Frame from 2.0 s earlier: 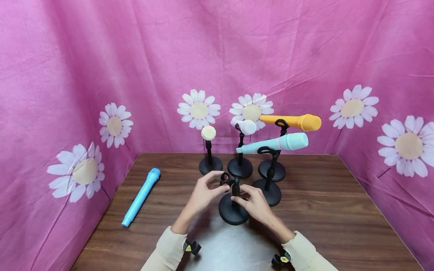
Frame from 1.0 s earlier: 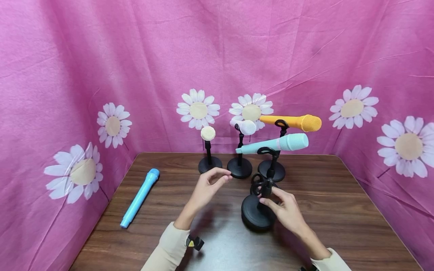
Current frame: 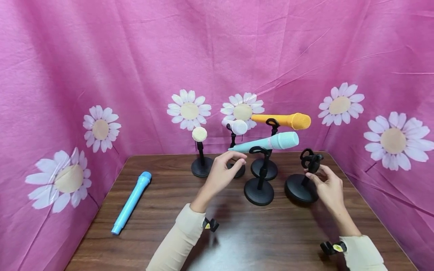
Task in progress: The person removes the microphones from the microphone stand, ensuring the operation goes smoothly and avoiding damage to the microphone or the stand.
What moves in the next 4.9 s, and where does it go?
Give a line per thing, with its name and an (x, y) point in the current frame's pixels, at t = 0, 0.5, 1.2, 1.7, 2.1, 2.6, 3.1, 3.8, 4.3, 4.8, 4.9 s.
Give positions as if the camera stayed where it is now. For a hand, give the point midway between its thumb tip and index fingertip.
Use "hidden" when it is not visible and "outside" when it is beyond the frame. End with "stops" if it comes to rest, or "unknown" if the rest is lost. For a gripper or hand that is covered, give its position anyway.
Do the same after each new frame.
black microphone stand: (304, 181) (308, 166) (308, 159) stops
black microphone stand: (262, 178) (262, 178) (262, 178) (262, 178) (262, 178) (262, 178) (260, 182) (243, 192) (228, 200) stops
mint green microphone: (267, 143) (267, 143) (267, 143) (267, 143) (267, 144) (268, 144) (268, 145) (245, 156) (226, 165) stops
left hand: (250, 160) (257, 151) (263, 146) (263, 147) (265, 145) (265, 146) (263, 148) (243, 159) (226, 168) stops
right hand: (314, 170) (318, 156) (319, 151) (318, 155) (304, 158) (267, 173) (263, 175) (245, 187) (230, 195) (229, 190) (229, 190)

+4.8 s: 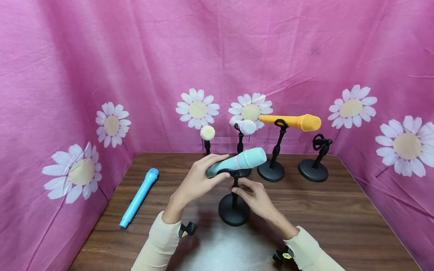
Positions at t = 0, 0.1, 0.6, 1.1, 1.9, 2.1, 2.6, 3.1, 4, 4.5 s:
mint green microphone: (233, 163) (233, 163) (232, 163) (224, 166) (221, 169) (222, 169) (223, 169) (223, 168) (222, 147) (214, 133)
left hand: (234, 167) (234, 167) (231, 168) (228, 171) (226, 175) (225, 173) (229, 162) (231, 162) (230, 134) (218, 116)

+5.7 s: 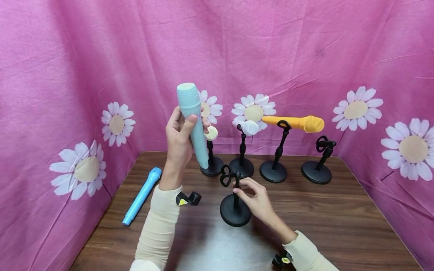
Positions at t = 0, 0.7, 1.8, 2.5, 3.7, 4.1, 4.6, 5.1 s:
mint green microphone: (195, 126) (181, 133) (168, 159) (168, 176) (160, 189) (158, 191) (156, 192) (152, 191)
bright blue microphone: (142, 196) (142, 196) (142, 196) (142, 196) (142, 196) (142, 196) (130, 195) (118, 194)
left hand: (198, 108) (186, 115) (176, 144) (175, 163) (166, 183) (164, 186) (161, 185) (158, 185)

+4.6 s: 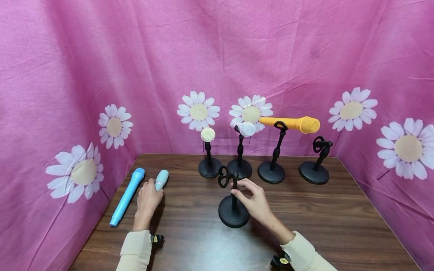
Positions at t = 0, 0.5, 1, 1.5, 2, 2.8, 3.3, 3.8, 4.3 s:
mint green microphone: (153, 193) (150, 193) (146, 191) (137, 190) (135, 193) (134, 197) stops
bright blue microphone: (128, 196) (116, 196) stops
left hand: (159, 187) (155, 187) (151, 186) (142, 184) (139, 186) (161, 170) (218, 171) (231, 176) (230, 176)

